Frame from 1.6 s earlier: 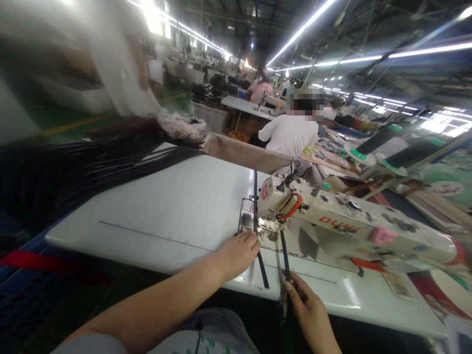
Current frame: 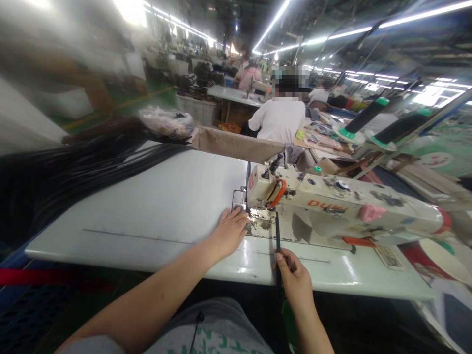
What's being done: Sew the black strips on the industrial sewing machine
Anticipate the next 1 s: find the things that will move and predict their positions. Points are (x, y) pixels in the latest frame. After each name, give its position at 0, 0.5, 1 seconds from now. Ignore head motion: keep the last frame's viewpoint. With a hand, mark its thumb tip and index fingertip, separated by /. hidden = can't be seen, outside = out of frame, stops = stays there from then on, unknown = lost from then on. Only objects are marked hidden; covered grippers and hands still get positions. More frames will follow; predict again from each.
left hand: (244, 229)/(250, 222) (243, 201)/(245, 192) (247, 200)/(251, 197)

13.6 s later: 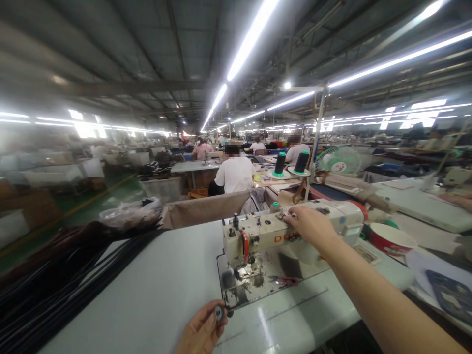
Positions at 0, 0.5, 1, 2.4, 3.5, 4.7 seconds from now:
small dark metal bobbin: (218, 314) (218, 312) (218, 313) (228, 320) (250, 314) hidden
left hand: (214, 313)/(219, 303) (214, 311)/(221, 302) (215, 314)/(219, 302) (229, 321)/(228, 298) outside outside
right hand: (286, 215)/(290, 216) (286, 213)/(288, 218) (282, 202)/(280, 198) (237, 313)/(239, 347) (247, 321)/(247, 313) (289, 216)/(280, 213)

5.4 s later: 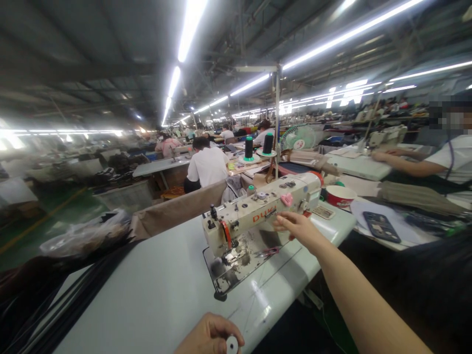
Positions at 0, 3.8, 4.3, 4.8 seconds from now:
right hand: (279, 212)/(278, 217) (266, 183)/(261, 187) (264, 187)/(257, 190) (266, 185)/(262, 188)

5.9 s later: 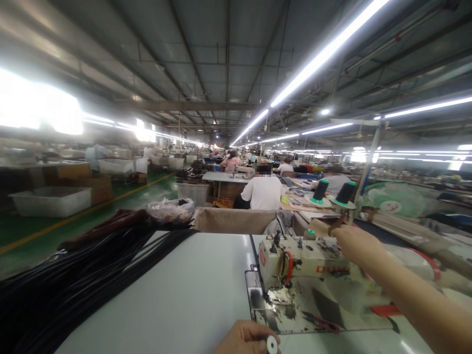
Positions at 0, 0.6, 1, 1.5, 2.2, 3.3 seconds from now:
silver bobbin with black thread: (272, 345) outside outside outside outside outside
red-handled thread snips: (324, 325) (324, 325) (324, 325) (319, 324) (349, 265) (338, 274)
left hand: (268, 347)/(277, 346) outside outside outside outside outside
right hand: (340, 239)/(333, 242) (348, 261)/(344, 255) (330, 311)/(324, 311) (324, 328)/(319, 331) (348, 270)/(350, 272) (331, 277)/(335, 290)

